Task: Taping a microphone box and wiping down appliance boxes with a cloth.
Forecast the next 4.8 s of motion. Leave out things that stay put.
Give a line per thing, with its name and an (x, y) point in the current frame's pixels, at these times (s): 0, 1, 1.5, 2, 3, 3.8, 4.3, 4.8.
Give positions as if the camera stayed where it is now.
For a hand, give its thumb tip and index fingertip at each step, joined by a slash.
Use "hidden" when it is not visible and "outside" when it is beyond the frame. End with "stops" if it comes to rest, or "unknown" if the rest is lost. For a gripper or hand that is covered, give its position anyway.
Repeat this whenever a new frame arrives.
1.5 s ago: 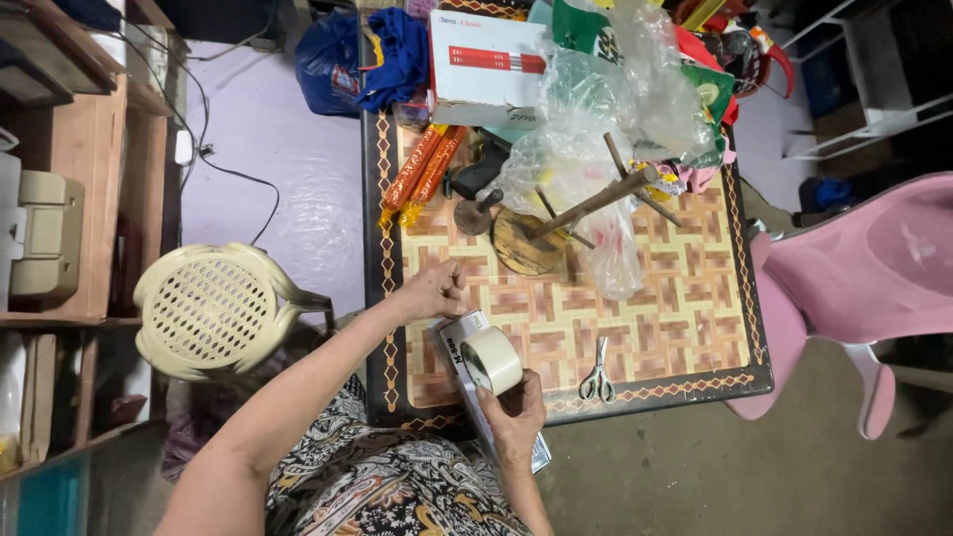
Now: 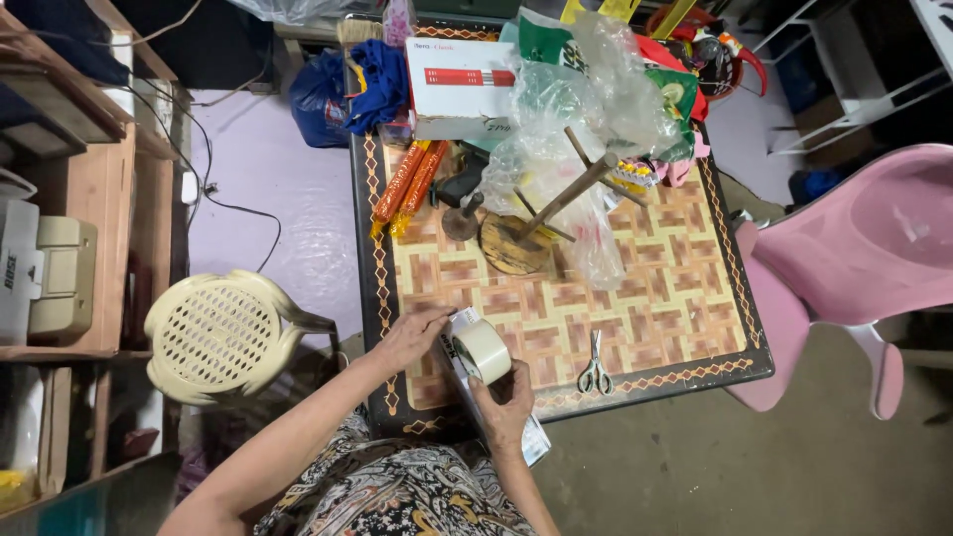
roll of clear packing tape: (479, 351) (475, 334) (469, 309) (462, 308) (446, 307) (431, 295) (445, 297) (433, 294)
blue and white Crown microphone box: (488, 393) (483, 404) (473, 399) (472, 403) (482, 395) (477, 383) (487, 386) (487, 386)
metal scissors: (594, 366) (594, 366) (594, 366) (594, 366) (585, 361) (573, 343) (517, 322) (495, 319)
left hand: (445, 317)/(458, 301) (444, 339)/(444, 299) (458, 356)/(441, 291) (448, 359)/(449, 343) (446, 337)/(450, 326) (436, 318)/(442, 314) (450, 317)/(451, 313) (454, 324)/(448, 308)
right hand: (474, 379)/(494, 367) (460, 352)/(498, 326) (452, 302)/(497, 284) (440, 319)/(478, 287) (579, 379)/(589, 374) (580, 355)/(584, 356) (534, 332)/(512, 303) (511, 325)/(491, 297)

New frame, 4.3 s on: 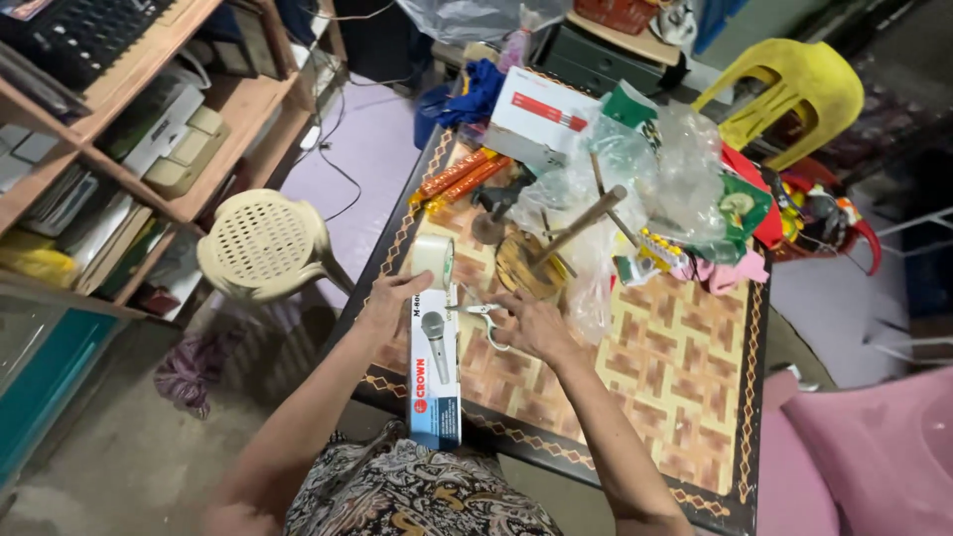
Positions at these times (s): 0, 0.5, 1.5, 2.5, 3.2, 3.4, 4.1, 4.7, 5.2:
roll of clear packing tape: (432, 261) (428, 259) (440, 270) (384, 258) (330, 301) (328, 301) (323, 306) stops
blue and white Crown microphone box: (435, 369) (435, 369) (435, 369) (435, 369) (435, 369) (436, 367) (434, 366) (464, 351) (446, 316)
metal scissors: (481, 313) (466, 302) (467, 295) (513, 346) (529, 373) stops
left hand: (425, 277)/(433, 281) (432, 294)/(435, 280) (432, 301)/(433, 282) (394, 291)/(396, 278) (346, 335)/(345, 320) (323, 346)/(325, 330) (313, 352)/(321, 337) (336, 336)/(336, 321) (337, 342)/(335, 325)
right hand: (496, 336)/(491, 301) (480, 321)/(476, 288) (477, 310)/(463, 285) (515, 359)/(524, 350) (412, 325)/(422, 278) (417, 330)/(425, 287) (401, 361)/(434, 306) (482, 365)/(489, 330) (440, 358)/(445, 297)

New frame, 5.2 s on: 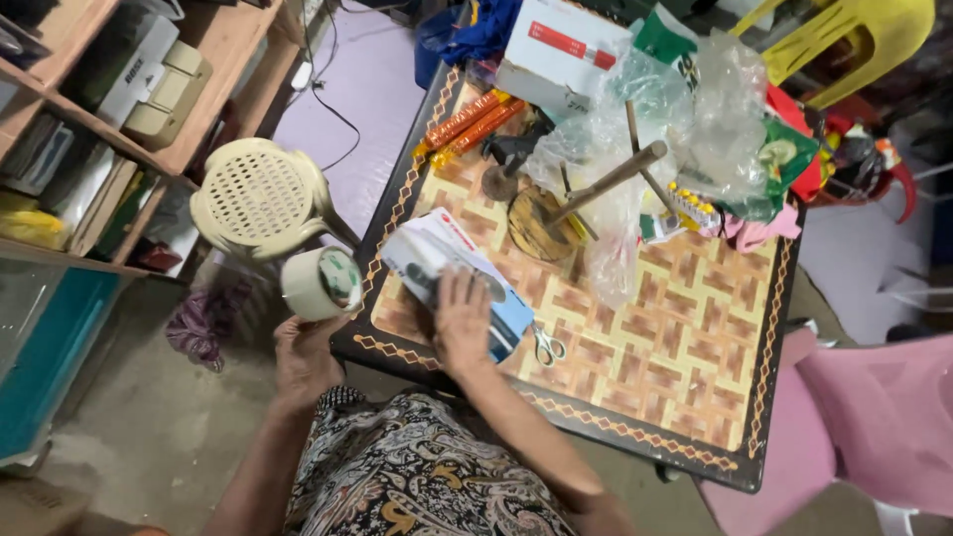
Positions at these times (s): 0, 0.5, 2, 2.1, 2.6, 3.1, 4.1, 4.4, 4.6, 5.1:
roll of clear packing tape: (322, 283) (324, 279) (477, 318) (478, 321) (476, 356) (485, 371) (477, 366) (411, 370) (344, 386) (180, 413)
left hand: (342, 322)/(338, 304) (344, 314)/(343, 293) (456, 333)/(458, 322) (457, 326)/(458, 321) (467, 343)/(478, 329) (476, 354)/(485, 337) (457, 362)/(459, 340) (385, 363)/(383, 362) (313, 388)/(313, 390) (147, 412)/(130, 424)
right hand: (452, 329)/(455, 265) (439, 336)/(425, 289) (475, 351)/(473, 337) (481, 343)/(478, 338) (500, 330)/(493, 333) (497, 336)/(492, 346) (480, 349)/(491, 300) (420, 356)/(418, 312) (356, 372)/(353, 332) (199, 410)/(193, 374)

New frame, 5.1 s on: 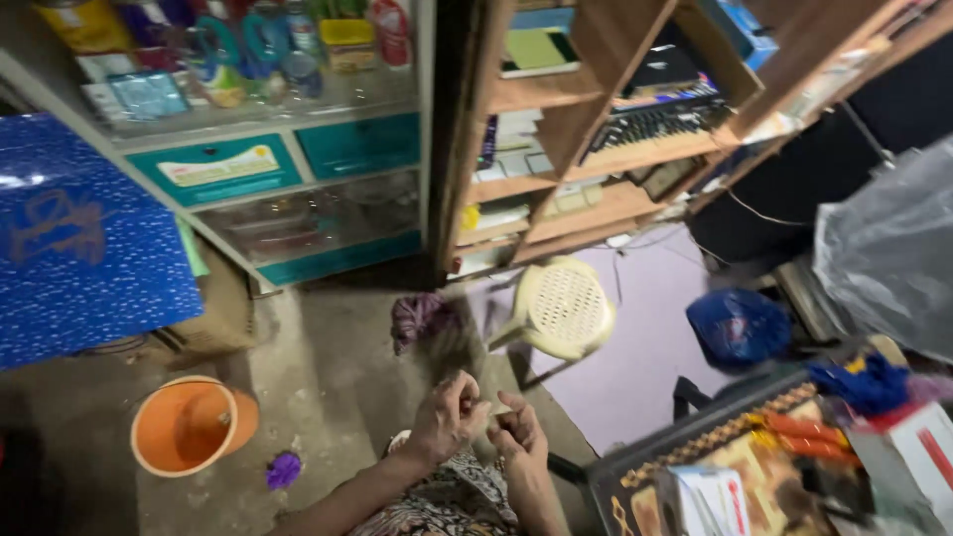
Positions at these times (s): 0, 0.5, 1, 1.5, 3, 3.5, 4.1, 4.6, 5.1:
roll of clear packing tape: (488, 420) (508, 385) (494, 374) (478, 395) hidden hidden hidden hidden hidden
blue and white Crown microphone box: (707, 503) (707, 503) (707, 503) (707, 503) (707, 503) (707, 503) (707, 503) (741, 528) (769, 535)
teal cabinet drawer with label: (216, 167) (216, 167) (216, 167) (255, 219) (234, 243) (239, 208) hidden hidden hidden
left hand: (483, 405)/(466, 401) (382, 334)/(386, 338) (258, 240)/(279, 239) (218, 244)/(256, 232) (222, 242)/(244, 230) (269, 209)/(293, 213) unknown
right hand: (495, 428)/(501, 398) (510, 365)/(500, 353) (503, 374)/(506, 378) (485, 404)/(492, 400) (465, 421)/(474, 408) outside (497, 506)/(504, 512) (656, 496)/(746, 487) (667, 509)/(752, 481)

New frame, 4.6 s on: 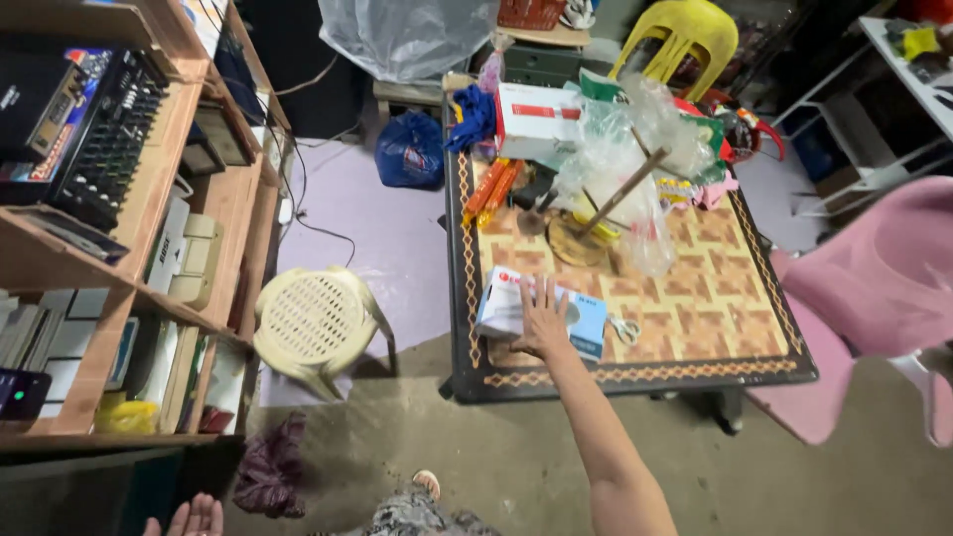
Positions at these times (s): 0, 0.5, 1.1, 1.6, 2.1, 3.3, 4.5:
blue and white Crown microphone box: (542, 314) (551, 306) (546, 317) (593, 346) (615, 345) (596, 316) (603, 322)
white box with red microphone picture: (539, 121) (539, 121) (539, 121) (539, 121) (539, 121) (537, 130) (448, 149)
right hand: (506, 350)/(524, 277) (517, 347)/(521, 269) (577, 337)/(606, 335) (629, 350)/(653, 357) (568, 345)/(607, 334) (560, 340)/(596, 324) (571, 339)/(606, 324)

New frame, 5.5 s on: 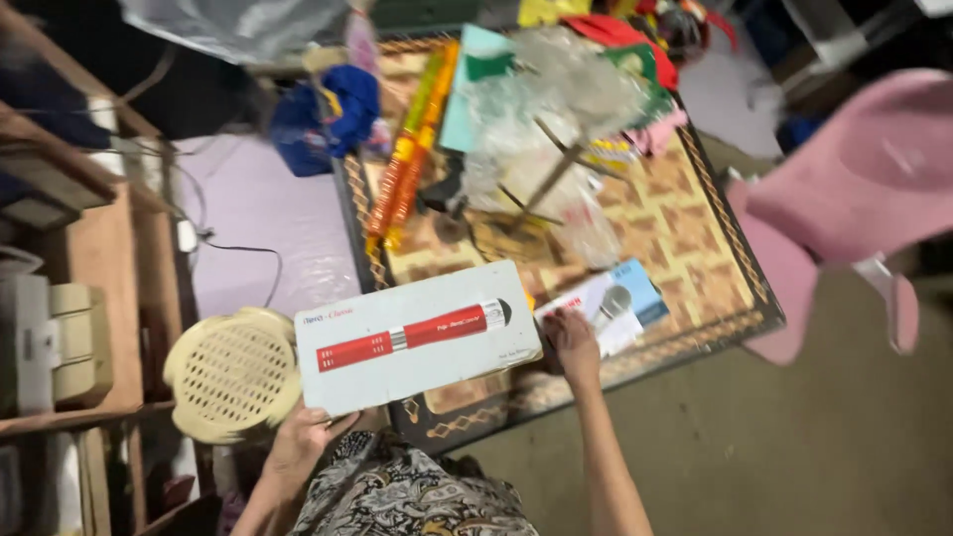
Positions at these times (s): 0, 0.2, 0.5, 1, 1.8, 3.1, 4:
blue and white Crown microphone box: (603, 310) (601, 330) stops
white box with red microphone picture: (417, 337) (442, 346) (459, 331) (455, 314) (453, 344) (455, 355) (515, 366)
left hand: (323, 416)/(333, 378) (330, 413)/(340, 381) (320, 401)/(332, 378) (336, 374)/(326, 351) (315, 364)/(314, 369) (305, 343)/(293, 339) (323, 336)/(330, 313)
right hand: (555, 329)/(554, 312) (538, 337)/(540, 319) (517, 356)/(525, 330) (514, 369)/(538, 349) (529, 364)/(536, 366) (518, 428)/(508, 424) (536, 422)/(550, 361)

